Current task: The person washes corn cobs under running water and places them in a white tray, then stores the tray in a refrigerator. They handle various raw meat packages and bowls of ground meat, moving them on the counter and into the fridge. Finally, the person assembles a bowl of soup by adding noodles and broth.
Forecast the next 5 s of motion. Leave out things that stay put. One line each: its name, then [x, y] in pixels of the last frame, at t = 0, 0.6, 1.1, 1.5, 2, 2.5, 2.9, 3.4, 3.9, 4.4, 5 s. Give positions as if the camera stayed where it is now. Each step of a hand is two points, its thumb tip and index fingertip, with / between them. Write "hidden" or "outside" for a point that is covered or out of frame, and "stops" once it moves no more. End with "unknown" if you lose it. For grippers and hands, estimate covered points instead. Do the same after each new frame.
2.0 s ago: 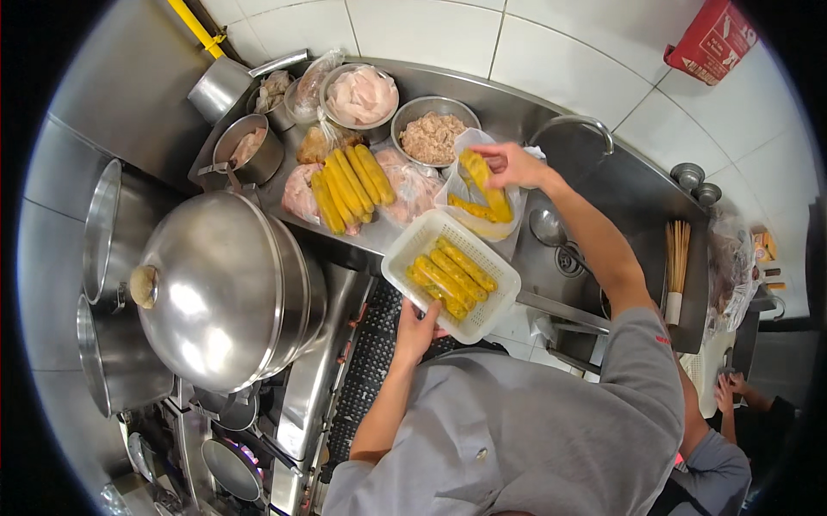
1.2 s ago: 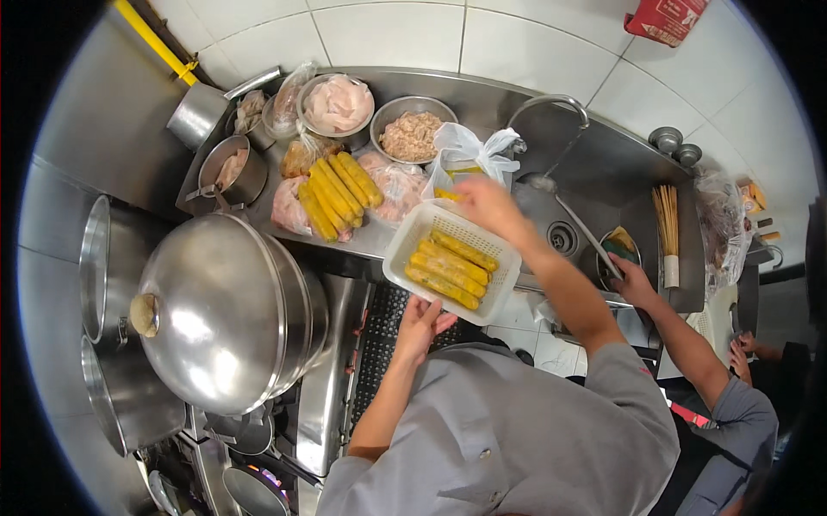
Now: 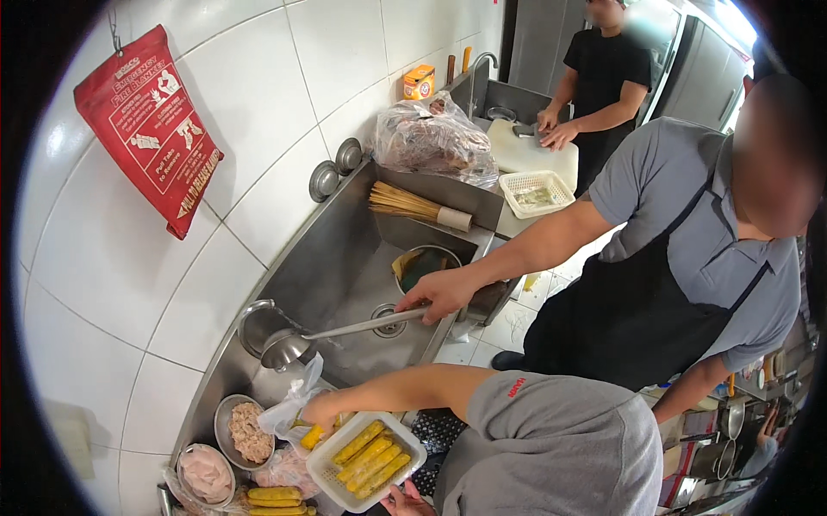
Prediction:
white plastic basket tray: [366, 461] [365, 464] [369, 474] [361, 459] [361, 461] [360, 457] [355, 451] [347, 440] stops
white plastic bag: [295, 406] [288, 405] [296, 414] [296, 414] [296, 414] [292, 393] [305, 400] [285, 401] [286, 389] [278, 415] [265, 403]
wrapped yellow roll: [314, 435] [287, 429] [342, 461] [340, 450] [343, 438] [343, 438] [343, 438] [343, 438] [343, 438] hidden hidden
wrapped yellow roll: hidden hidden hidden hidden hidden hidden [300, 391] [280, 412] [258, 394] [333, 436] [335, 432]
left hand: [393, 498]/[383, 482] [391, 486]/[376, 479] [389, 486]/[378, 478] [393, 473]/[385, 468] [396, 467]/[386, 463] [396, 469]/[387, 466] [394, 464]/[384, 463] [390, 468]/[393, 460] [297, 411]/[289, 410] [332, 466]/[317, 454] [284, 425]/[280, 416]
right hand: [335, 434]/[324, 425] [305, 435]/[292, 417] [355, 468]/[333, 456] [355, 448]/[336, 439] [346, 429]/[331, 432] [300, 394]/[286, 394] [312, 395]/[305, 388] [280, 405]/[270, 404] [255, 391]/[245, 387] [352, 426]/[332, 420] [284, 415]/[274, 418]

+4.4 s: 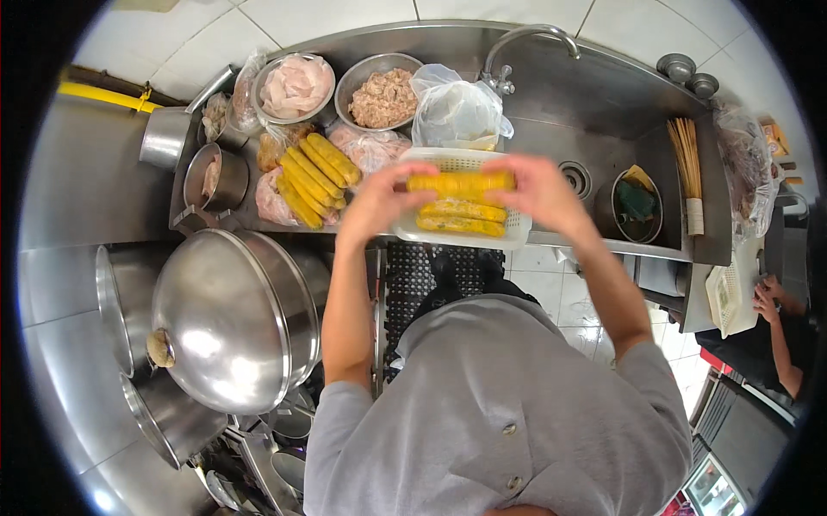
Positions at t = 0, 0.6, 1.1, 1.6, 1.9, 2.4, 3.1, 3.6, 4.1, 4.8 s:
white plastic bag: [457, 112] [455, 93] [463, 111] [489, 114] [495, 110] [516, 108] [627, 241] [607, 367] [597, 434] hidden
wrapped yellow roll: hidden hidden [467, 149] [487, 144] [487, 126] [433, 69] [457, 198] [448, 178] [450, 173] [477, 206]
left hand: [428, 198]/[433, 174] [435, 125]/[441, 117] [446, 154]/[449, 141] [476, 156]/[481, 136] [481, 141]/[481, 120] [433, 60]/[432, 37] [456, 214]/[481, 186] [438, 185]/[461, 167] [436, 186]/[443, 159] [468, 212]/[478, 192]
right hand: [495, 198]/[488, 174] [454, 119]/[442, 110] [492, 138]/[484, 137] [500, 131]/[495, 121] [498, 141]/[495, 124] [562, 106]/[555, 92] [660, 291]/[661, 274] [612, 399]/[615, 389] [578, 440]/[578, 444] [508, 213]/[499, 196]

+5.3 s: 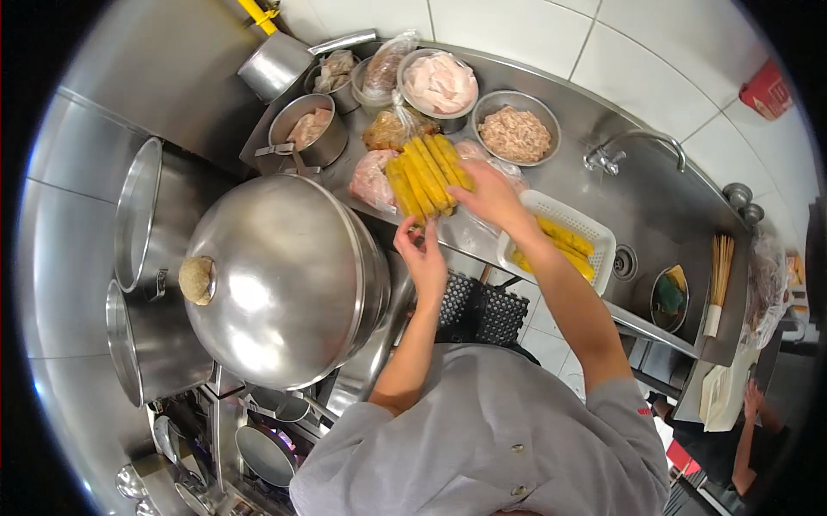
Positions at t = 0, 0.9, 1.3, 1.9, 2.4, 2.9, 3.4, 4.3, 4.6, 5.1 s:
pair of wrapped yellow rolls: [442, 165] [428, 163] [440, 159] [508, 173] [560, 233] [566, 232] [568, 242] hidden hidden hidden
wrapped yellow roll: [403, 191] [400, 191] [402, 192] [408, 195] [487, 182] [527, 189] [574, 224] [568, 230] [568, 230] hidden
wrapped yellow roll: hidden hidden hidden [450, 167] [450, 167] [450, 167] [450, 167] [446, 156] [452, 166] [567, 207]
wrapped yellow roll: hidden hidden hidden hidden hidden [437, 170] [437, 170] [437, 170] [437, 170] [536, 213]
left hand: [428, 228]/[411, 218] [410, 202]/[405, 198] [410, 205]/[406, 201] [408, 216]/[407, 194] [478, 204]/[477, 183] [529, 206]/[520, 181] [558, 228]/[564, 208] [423, 182]/[405, 175] [417, 186]/[406, 179] [517, 193]/[521, 191]
right hand: [453, 190]/[460, 160] [443, 210]/[419, 179] [440, 168]/[433, 140] [521, 186]/[507, 172] [569, 252]/[564, 229] [570, 234]/[567, 217] [604, 221]/[599, 208] [441, 169]/[452, 145] [442, 170]/[445, 156] [564, 214]/[558, 185]

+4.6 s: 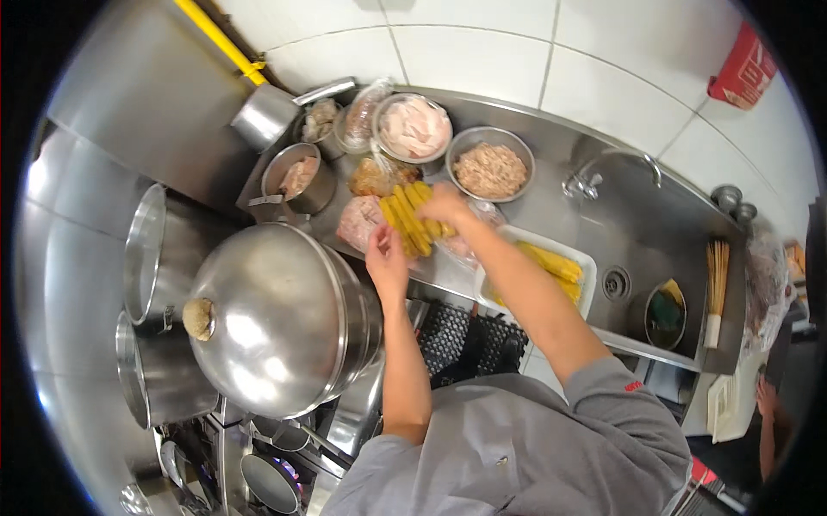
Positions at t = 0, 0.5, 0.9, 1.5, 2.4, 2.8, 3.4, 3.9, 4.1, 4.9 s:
wrapped yellow roll: [433, 206] [539, 240] [535, 264] [549, 271] stops
wrapped yellow roll: [416, 217] [510, 248] [475, 256] [533, 279] [538, 287] stops
left hand: [397, 230]/[388, 222] [488, 231]/[495, 227] [452, 241]/[453, 231] [503, 273]/[488, 258] [553, 274]/[547, 250] [561, 266]/[559, 246] [542, 292]/[546, 272] [606, 203]/[606, 207] [638, 201]/[638, 203] [631, 261]/[634, 246]
right hand: [423, 212]/[426, 198] [534, 248]/[529, 219] [546, 275]/[543, 253] [560, 292]/[569, 272] unknown

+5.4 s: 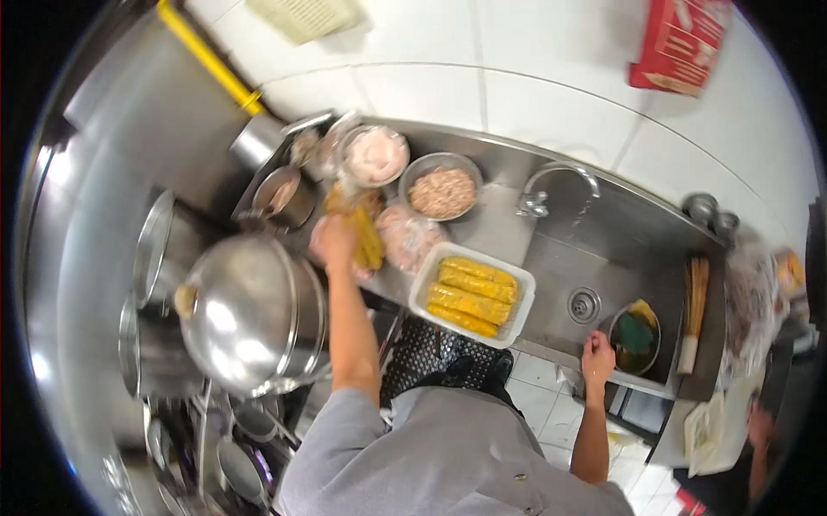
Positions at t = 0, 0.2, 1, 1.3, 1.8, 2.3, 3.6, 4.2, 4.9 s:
wrapped yellow roll: [351, 235] [347, 226] [476, 246] [498, 287] [475, 288] [475, 288] [475, 288] [475, 288] hidden
wrapped yellow roll: [370, 239] [370, 239] [370, 239] [370, 239] hidden hidden [370, 210] [471, 270] [473, 290]
wrapped yellow roll: [359, 248] [359, 248] [359, 248] [359, 248] hidden hidden [365, 239] [389, 270] [467, 277]
left hand: [361, 217]/[349, 210] [358, 233]/[348, 228] [476, 266]/[482, 244] [493, 300]/[508, 278] [444, 263]/[449, 242] [425, 228]/[428, 227] [373, 215]/[374, 201] [396, 237]/[393, 217] [456, 259]/[458, 244]
right hand: [590, 342]/[594, 334] [590, 336]/[592, 331] [595, 334]/[598, 331] [586, 318]/[591, 310] [558, 316]/[594, 290] unknown

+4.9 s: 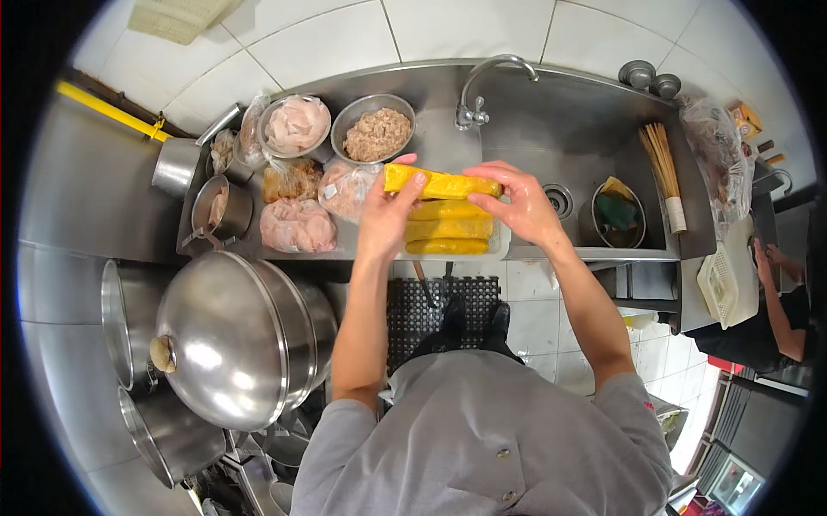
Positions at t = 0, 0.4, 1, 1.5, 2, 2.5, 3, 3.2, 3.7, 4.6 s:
wrapped yellow roll: [442, 183] [452, 193] [463, 209] [468, 216] [475, 225] [464, 218] [453, 194] stops
left hand: [419, 179]/[415, 166] [440, 194]/[430, 181] [451, 205]/[446, 191] [452, 219]/[446, 189] [451, 247]/[448, 188] [420, 206]/[402, 180] [413, 211]/[403, 186] [428, 194]/[420, 170] [538, 95]/[537, 92] [601, 141]/[596, 135]
right hand: [474, 201]/[468, 176] [464, 207]/[464, 182] [460, 200]/[457, 191] [456, 209]/[457, 194] [452, 211]/[457, 194] [453, 200]/[463, 185] [487, 175]/[493, 163] [504, 114]/[506, 110] [488, 129]/[484, 128] [523, 192]/[518, 194]

